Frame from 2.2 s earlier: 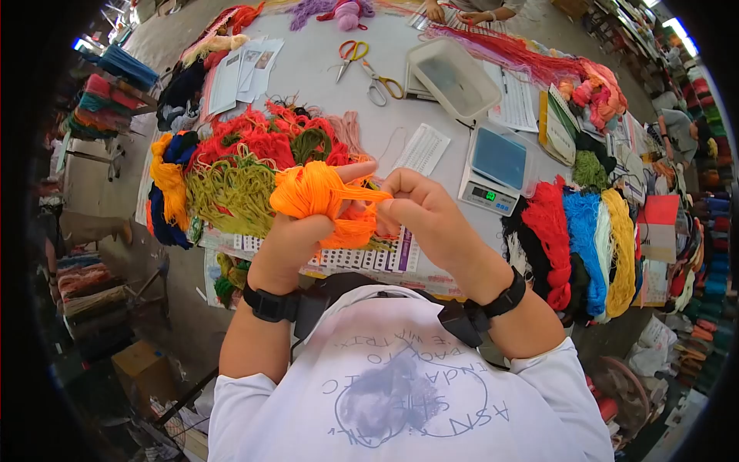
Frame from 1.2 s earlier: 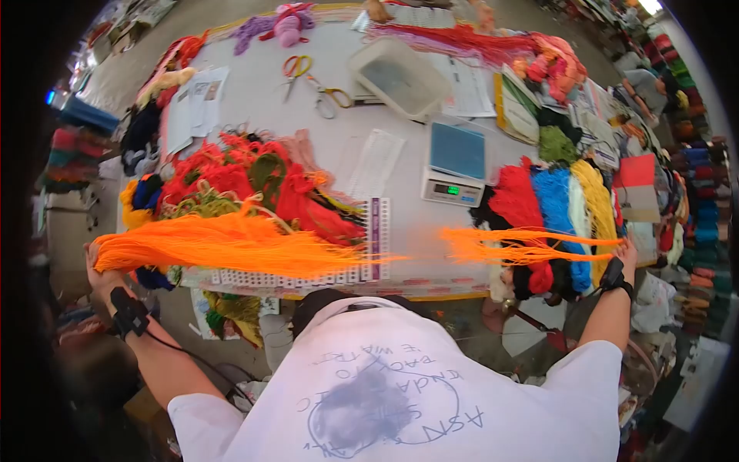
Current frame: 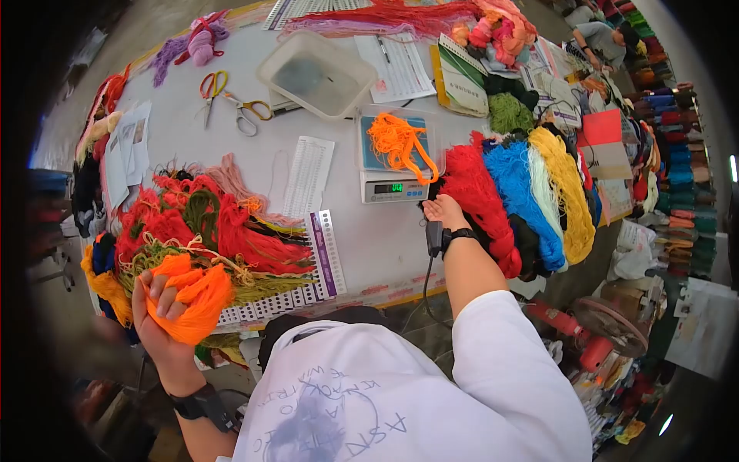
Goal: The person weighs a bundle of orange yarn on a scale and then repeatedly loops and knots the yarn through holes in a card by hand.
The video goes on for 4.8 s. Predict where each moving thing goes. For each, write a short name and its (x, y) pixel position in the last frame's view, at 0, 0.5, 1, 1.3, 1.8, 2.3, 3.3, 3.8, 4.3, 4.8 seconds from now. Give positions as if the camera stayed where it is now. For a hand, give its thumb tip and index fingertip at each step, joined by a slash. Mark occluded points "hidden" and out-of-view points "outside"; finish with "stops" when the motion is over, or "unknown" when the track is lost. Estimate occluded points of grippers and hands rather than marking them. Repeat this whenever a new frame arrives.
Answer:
large orange yarn bundle: (194, 298) (238, 273) (229, 281) (212, 292) (182, 344) (185, 369) (183, 370) (177, 361) stops
small bunch of orange yarn strands: (398, 142) (398, 142) (398, 143) (365, 169) (240, 306) (241, 328) (241, 326) (234, 314) stops
left hand: (138, 283)/(145, 277) (186, 258)/(197, 260) (178, 269)/(190, 269) (243, 276)/(265, 266) (217, 354)/(216, 300) (209, 379)/(216, 334) (208, 381)/(212, 341) (206, 368)/(201, 316) (210, 370)/(208, 326) (217, 378)/(208, 314)
right hand: (434, 194)/(428, 197) (435, 183)/(433, 183) (428, 177)/(427, 179) (306, 224)/(307, 217) (239, 348)/(239, 346) (239, 373)/(238, 373) (241, 368)/(242, 369) (230, 372)/(233, 368) (233, 365)/(231, 365) (237, 359)/(242, 369)

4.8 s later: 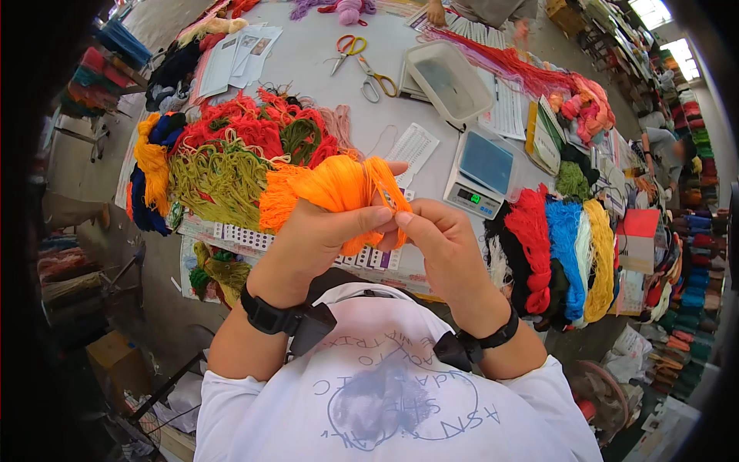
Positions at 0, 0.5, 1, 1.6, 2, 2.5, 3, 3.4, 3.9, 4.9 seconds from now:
large orange yarn bundle: (328, 191) (341, 195) (341, 206) (336, 212) (330, 197) (345, 197) (344, 188) (342, 183) (345, 203) (210, 159)
small bunch of orange yarn strands: (389, 194) (392, 199) (424, 212) (401, 183) (378, 216) (381, 203) (384, 191) (386, 183) (415, 184) (578, 232)
left hand: (390, 212)/(397, 165) (392, 214)/(400, 178) (351, 241)/(400, 218) (303, 172)/(343, 159) (258, 169)/(305, 162) (329, 151)/(398, 151) (386, 205)/(400, 164) (362, 202)/(386, 156) (337, 243)/(371, 209) (209, 123)/(211, 129)
right hand: (402, 215)/(388, 233) (405, 223)/(398, 226) (466, 198)/(456, 207) (435, 142)/(412, 148) (385, 211)/(388, 217) (368, 217)/(378, 207) (390, 209)/(391, 212) (406, 187)/(398, 194) (455, 159)/(442, 170) (639, 214)/(637, 221)

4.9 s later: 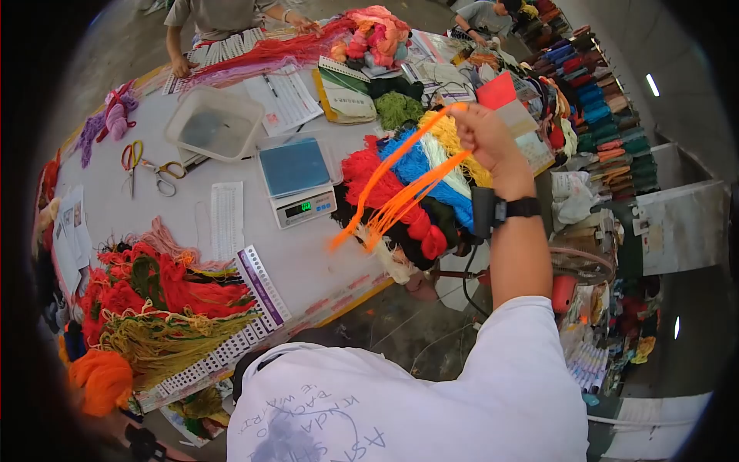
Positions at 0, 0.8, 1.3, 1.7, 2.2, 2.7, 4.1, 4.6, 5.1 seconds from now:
large orange yarn bundle: (100, 379) (146, 322) (164, 306) (169, 302) (155, 324) (141, 391) (132, 369) (127, 367) (140, 364)
small bunch of orange yarn strands: (398, 179) (296, 162) (301, 166) (300, 167) (256, 186) (147, 321) (168, 334) (163, 327) (173, 311)
left hand: (81, 355)/(84, 361) (118, 326)/(125, 331) (141, 302)/(147, 302) (141, 297)/(149, 298) (124, 313)/(143, 279) (114, 378)/(121, 358) (157, 375)/(145, 333) (144, 372)/(128, 318) (160, 398)/(171, 364)
right hand: (456, 109)/(459, 117) (329, 165)/(327, 170) (343, 191)/(342, 192) (335, 191)/(335, 192) (212, 210)/(215, 219) (127, 339)/(140, 336) (168, 350)/(170, 350) (159, 344)/(162, 346) (157, 293)/(162, 301)

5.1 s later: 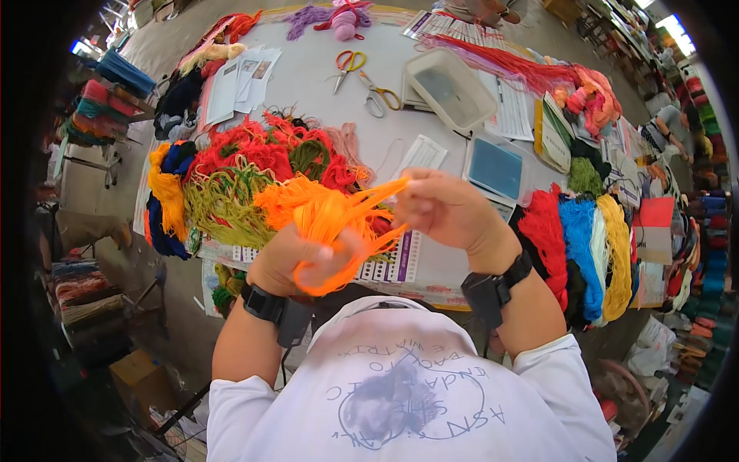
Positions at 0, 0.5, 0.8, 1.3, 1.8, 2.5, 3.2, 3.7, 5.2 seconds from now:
large orange yarn bundle: (319, 217) (260, 222) (212, 215) (315, 196) (328, 192) (379, 197) (365, 195) (315, 213) (318, 230)
small bunch of orange yarn strands: (381, 202) (519, 231) (552, 270) (620, 155) (497, 163) (496, 165) (483, 162) (374, 210) (379, 213)
left hand: (314, 259)/(353, 241) (112, 205)/(111, 194) (106, 188)/(107, 171) (255, 164)/(263, 169) (277, 171)/(285, 174) (351, 170)/(362, 175) (407, 197)/(423, 201) (379, 226)/(384, 186) (374, 252)/(386, 204)
right hand: (418, 178)/(416, 188) (602, 228)/(604, 235) (648, 254)/(648, 260) (703, 129)/(695, 122) (511, 211)/(506, 211) (516, 208)/(513, 210) (455, 191)/(455, 192) (393, 238)/(392, 243) (405, 238)/(398, 237)

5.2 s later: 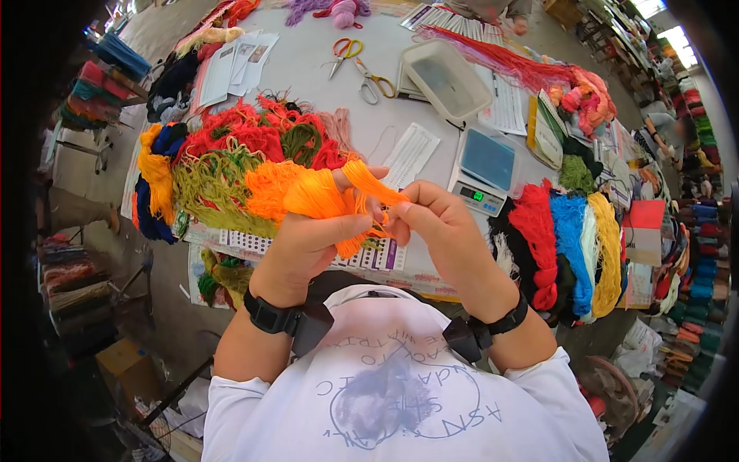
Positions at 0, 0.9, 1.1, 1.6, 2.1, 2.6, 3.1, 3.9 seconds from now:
large orange yarn bundle: (309, 196) (298, 205) (306, 217) (310, 208) (321, 200) (314, 191) (311, 190) (311, 176)
small bunch of orange yarn strands: (372, 187) (434, 178) (419, 183) (402, 185) (382, 187) (359, 189) (367, 177) (365, 183)
left hand: (368, 220)/(381, 173) (315, 223)/(359, 203) (284, 172)/(322, 147) (239, 185)/(283, 171) (248, 190)/(348, 177) (357, 215)/(374, 164) (337, 204)/(358, 161) (324, 192)/(352, 142)
right hand: (399, 208)/(392, 209) (504, 136)/(487, 135) (480, 142)/(454, 142) (354, 193)/(356, 215) (356, 228)/(361, 212) (377, 217)/(377, 205) (374, 191)/(371, 186) (367, 191)/(370, 197)

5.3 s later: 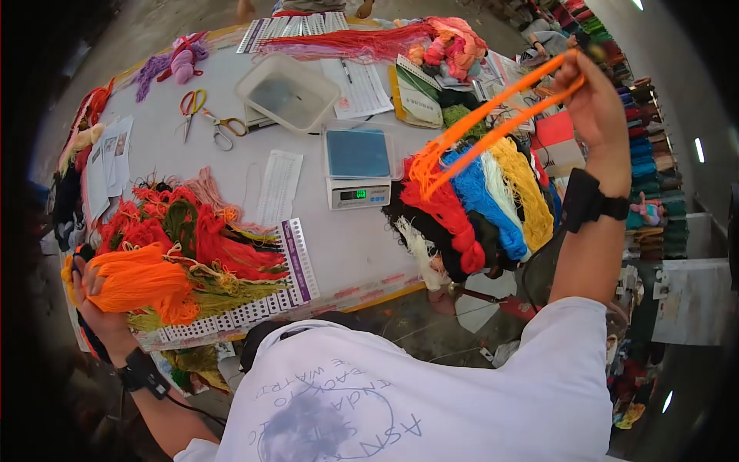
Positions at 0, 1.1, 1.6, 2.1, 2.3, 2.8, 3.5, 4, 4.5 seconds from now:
large orange yarn bundle: (139, 283) (217, 264) (230, 258) (197, 266) (186, 284) (164, 323) (167, 313) (169, 322) (153, 303)
small bunch of orange yarn strands: (491, 121) (358, 151) (358, 151) (342, 147) (251, 160) (189, 271) (209, 267) (225, 265) (399, 217)
left hand: (78, 273)/(80, 256) (167, 241)/(177, 234) (181, 246)/(191, 245) (158, 252)/(176, 211) (148, 265)/(170, 225) (123, 301)/(137, 270) (203, 323)/(202, 270) (178, 349)/(204, 312) (56, 335)/(49, 315)
right hand: (584, 60)/(567, 59) (394, 197)/(395, 196) (383, 188)/(389, 184) (352, 161)/(355, 162) (236, 178)/(235, 176) (207, 289)/(201, 276) (217, 309)/(221, 304) (227, 243)/(237, 255) (505, 177)/(507, 181)

